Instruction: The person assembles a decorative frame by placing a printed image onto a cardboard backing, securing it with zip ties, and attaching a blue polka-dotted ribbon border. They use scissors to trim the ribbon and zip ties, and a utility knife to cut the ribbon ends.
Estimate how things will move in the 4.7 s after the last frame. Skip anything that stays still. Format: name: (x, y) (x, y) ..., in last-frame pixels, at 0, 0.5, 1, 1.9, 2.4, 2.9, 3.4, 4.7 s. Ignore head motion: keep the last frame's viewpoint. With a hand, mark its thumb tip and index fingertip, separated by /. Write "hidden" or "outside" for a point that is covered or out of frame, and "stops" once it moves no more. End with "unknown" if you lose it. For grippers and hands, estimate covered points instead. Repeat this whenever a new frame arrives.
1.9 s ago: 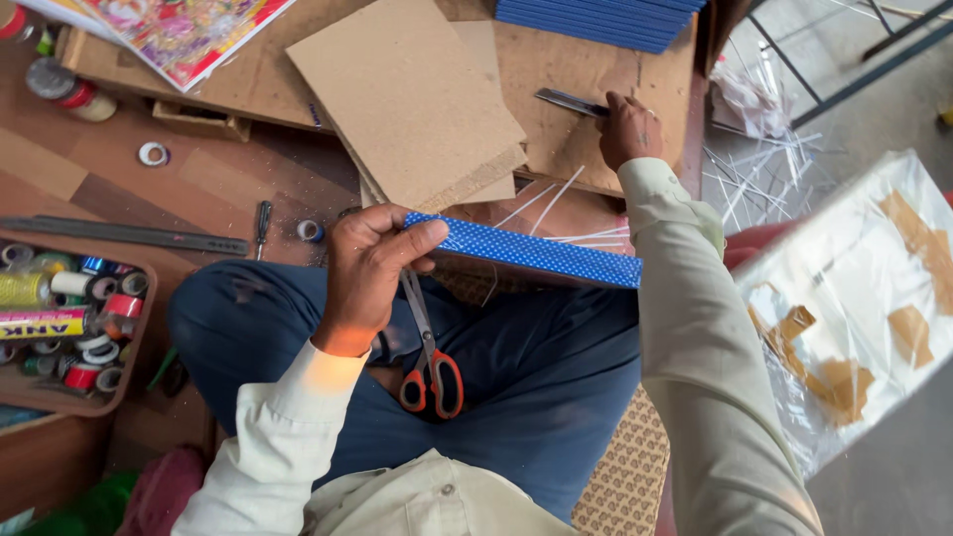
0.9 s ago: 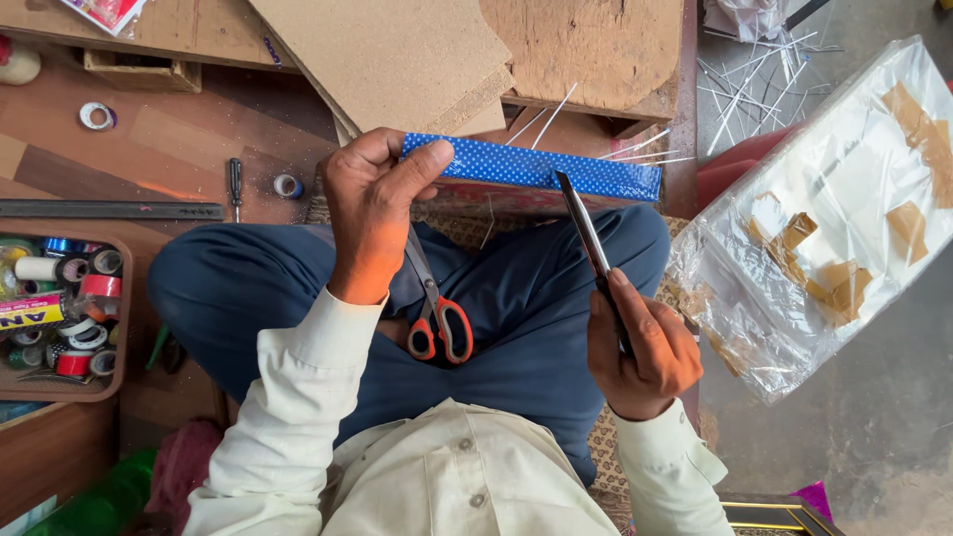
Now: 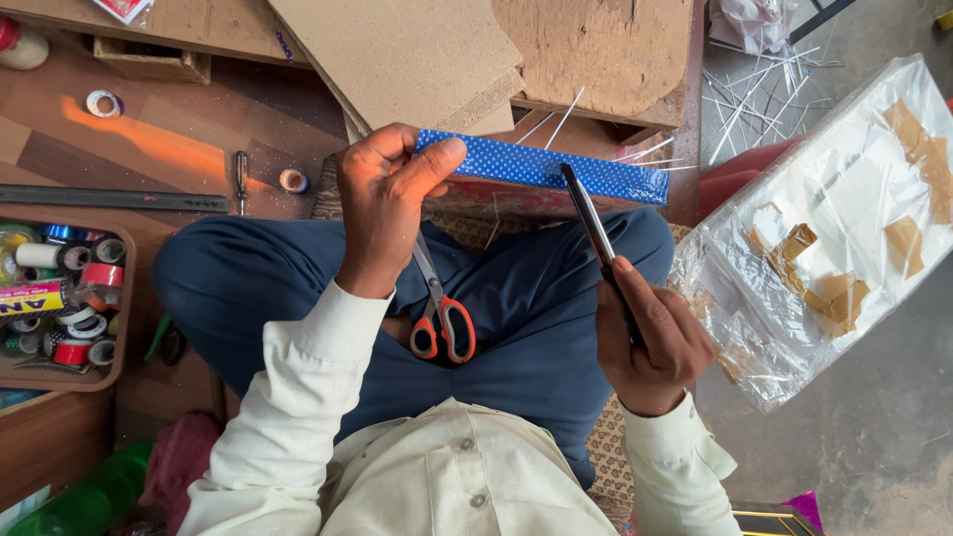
deity picture board with blue dotted edges: (539, 176) (540, 180) (536, 179) (536, 185) (535, 184) (537, 178) (491, 179) (614, 195)
silver and black utility knife: (597, 238) (581, 239) (560, 264) (558, 256) (726, 87) (648, 45) (658, 55) (658, 55)
left hand: (454, 142)/(450, 162) (455, 147)/(451, 167) (452, 148)/(449, 165) (453, 157)/(450, 171) (443, 162)/(447, 167) (443, 147)/(447, 158) (445, 154)/(448, 164) (612, 193)/(574, 178)
right hand: (604, 280)/(624, 257) (590, 294)/(602, 270) (557, 316)/(574, 280) (547, 308)/(565, 269) (719, 127)/(739, 104) (677, 35)/(705, 14) (509, 185)/(504, 165) (645, 188)/(641, 202)

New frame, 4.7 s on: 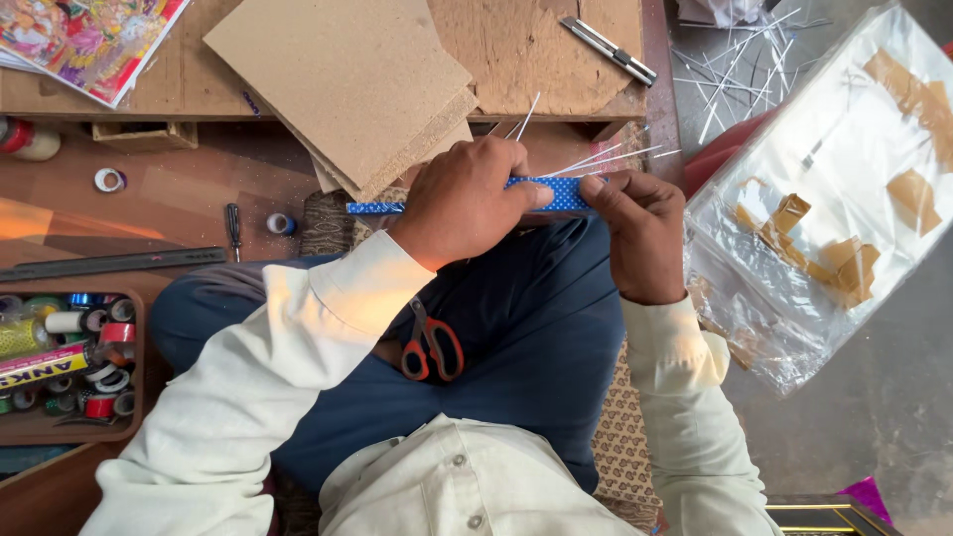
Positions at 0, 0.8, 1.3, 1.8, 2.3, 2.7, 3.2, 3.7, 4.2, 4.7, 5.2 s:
deity picture board with blue dotted edges: (558, 199) (545, 199) (520, 209) (507, 191) (459, 191) (490, 190) (491, 192) (501, 191) (478, 199) (484, 194) (473, 196)
left hand: (550, 198)/(514, 189) (543, 181)/(505, 184) (543, 184)/(508, 177) (496, 187)/(474, 194) (388, 152)/(386, 150) (453, 172)/(425, 160) (468, 180)/(456, 181) (470, 201)/(486, 167) (456, 208)/(479, 176) (463, 196)/(470, 152) (497, 173)/(475, 180)
right hand: (591, 187)/(591, 201) (597, 180)/(588, 183) (546, 213)/(555, 197) (538, 195)/(522, 174) (582, 166)/(582, 146) (558, 180)/(572, 163) (436, 258)/(465, 258) (439, 277)/(445, 277) (427, 320)/(441, 282) (443, 266)/(453, 251) (500, 209)/(520, 172)

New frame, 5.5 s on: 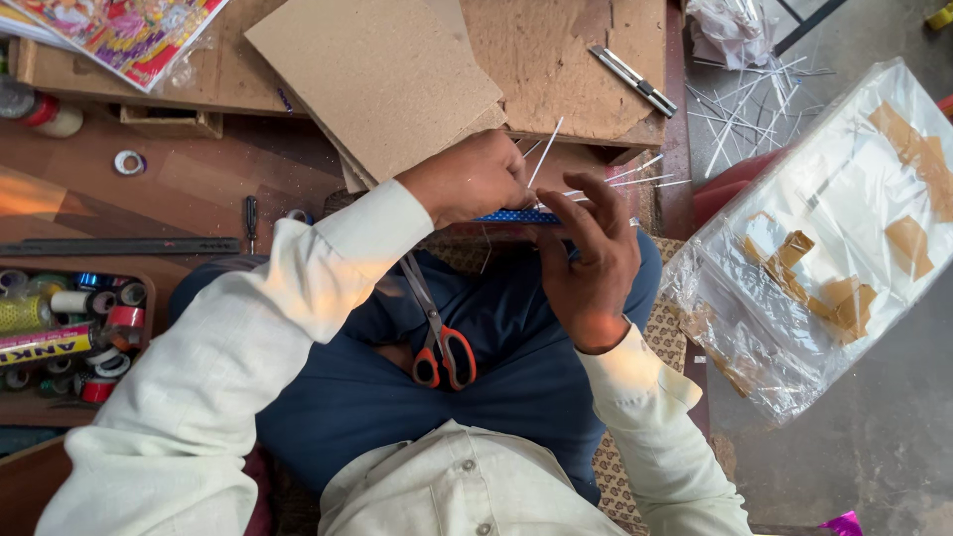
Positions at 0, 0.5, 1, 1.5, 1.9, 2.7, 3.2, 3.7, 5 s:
deity picture board with blue dotted edges: (509, 219) (527, 214) (510, 208) (483, 124) (401, 80) (386, 143) (380, 139) (375, 125) (420, 125)
orange-handled scissors: (435, 325) (435, 325) (435, 325) (435, 325) (435, 325) (434, 338) (443, 327) (489, 316) (506, 287)
left hand: (534, 205)/(515, 209) (532, 170)/(502, 177) (489, 193)/(473, 186) (405, 130)/(405, 122) (407, 182)/(395, 117) (420, 233)/(427, 218) (407, 214)/(415, 206) (425, 215)/(438, 192) (451, 247)/(468, 246)
right hand: (538, 231)/(545, 194) (542, 224)/(536, 182) (549, 205)/(553, 183) (573, 106)/(587, 76) (523, 117)/(499, 86) (433, 367)/(442, 346) (456, 333)/(432, 345) (495, 376)/(459, 317) (468, 341)/(479, 296)

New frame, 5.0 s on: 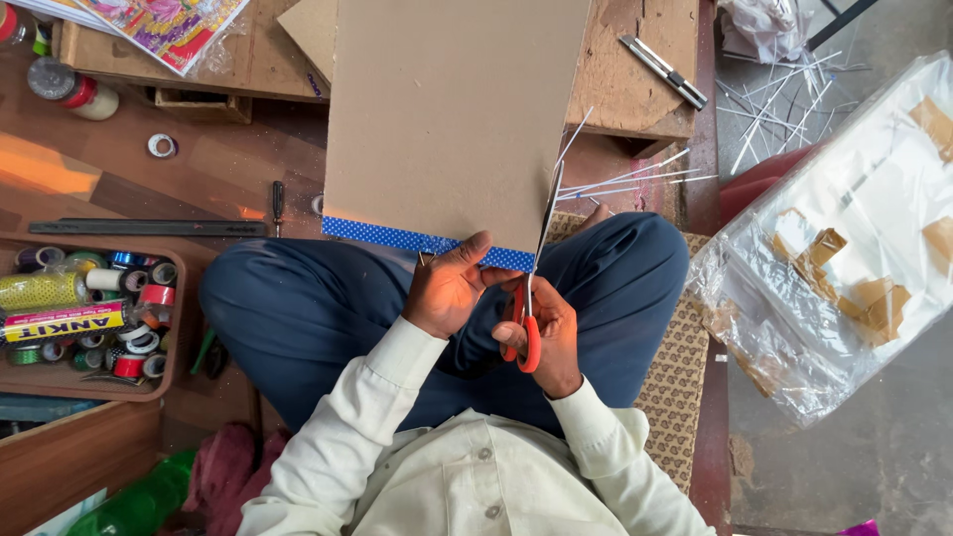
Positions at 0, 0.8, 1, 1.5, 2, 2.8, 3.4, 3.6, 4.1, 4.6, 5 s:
deity picture board with blue dotted edges: (451, 112) (461, 119) (463, 121) (472, 130) (478, 132) (485, 156) (470, 174) (431, 163) (351, 112) (372, 106) (560, 31)
orange-handled scissors: (532, 277) (533, 294) (530, 297) (543, 273) (557, 253) (585, 227) (585, 213) (654, 229) (667, 364) hidden hidden
left hand: (478, 235)/(495, 234) (481, 252)/(496, 242) (484, 252)/(499, 241) (483, 269)/(491, 246) (481, 277)/(492, 248) (476, 300)/(485, 275) (464, 308)/(475, 291) (443, 289)/(451, 275) (375, 201)/(373, 184) (455, 197)/(457, 187) (432, 183)/(360, 111)
right hand: (493, 328)/(503, 286) (495, 311)/(508, 275) (496, 314)/(507, 273) (504, 293)/(517, 254) (515, 268)/(531, 230) (539, 237)/(556, 197) (544, 224)/(556, 208) (614, 237)/(628, 221) (660, 363)/(682, 345) (534, 247)/(572, 177) (589, 111)/(580, 94)

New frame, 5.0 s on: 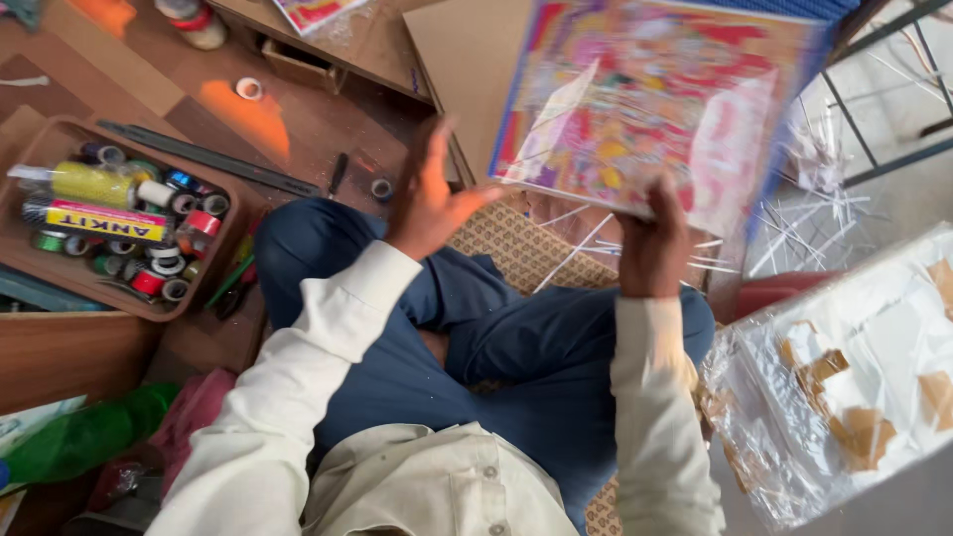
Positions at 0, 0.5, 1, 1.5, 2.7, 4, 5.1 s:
deity picture board with blue dotted edges: (655, 107) (514, 87) (528, 78) (536, 82) (518, 111) (526, 107) (526, 107)
roll of blue polka-dot tape: (381, 189) (381, 189) (381, 189) (381, 189) (381, 189) (381, 189) (509, 235)
stack of brown cardboard sheets: (462, 67) (511, 168) (520, 161) (522, 167) (528, 33) hidden hidden
left hand: (503, 203)/(462, 120) (485, 204)/(458, 145) (470, 186)/(448, 121) (469, 176)/(443, 109) (442, 148)/(452, 150) (451, 254)/(454, 246) (500, 249)/(499, 233)
right hand: (661, 183)/(654, 166) (569, 132)/(571, 135) (564, 193)/(592, 147) (563, 195)/(593, 168) (597, 184)/(582, 177) (526, 330)/(544, 316) (518, 251)/(518, 222)

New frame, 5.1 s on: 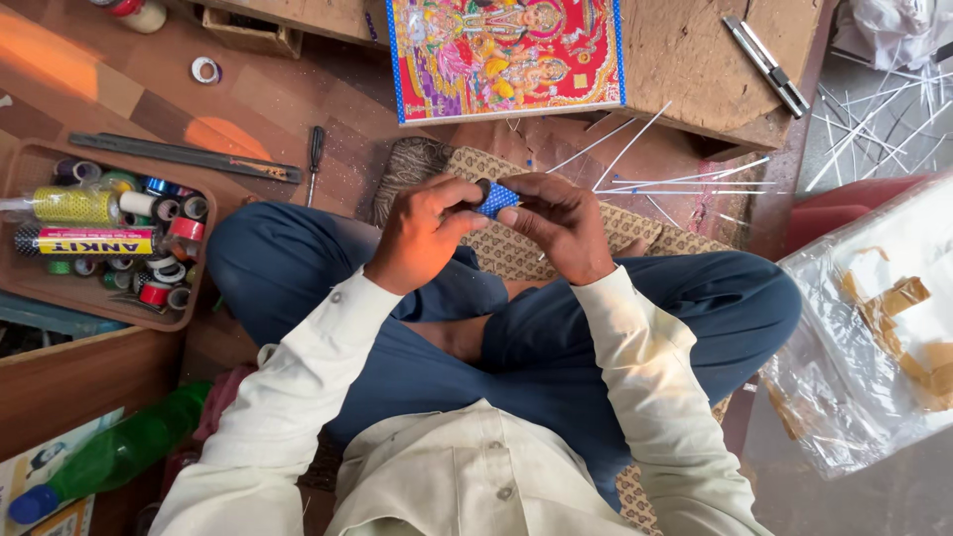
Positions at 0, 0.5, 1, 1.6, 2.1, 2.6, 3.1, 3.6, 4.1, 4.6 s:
roll of blue polka-dot tape: (496, 198) (504, 194) (390, 160) (369, 142) (369, 140) (382, 141) (381, 136) (379, 136) (386, 153) (391, 157)
left hand: (484, 219)/(480, 201) (514, 219)/(503, 201) (420, 165)/(391, 166) (401, 142)/(392, 128) (403, 137)/(394, 128) (411, 137)/(395, 128) (410, 130)/(399, 125) (409, 132)/(401, 128) (409, 134)/(406, 135) (405, 134)/(410, 141)
right hand: (506, 218)/(503, 182) (521, 199)/(524, 191) (629, 115)/(632, 126) (636, 117)/(636, 128) (635, 113)/(636, 125) (641, 106)/(648, 121) (641, 103)/(649, 121) (638, 101)/(645, 123) (637, 101)/(646, 96) (636, 89)/(641, 100)

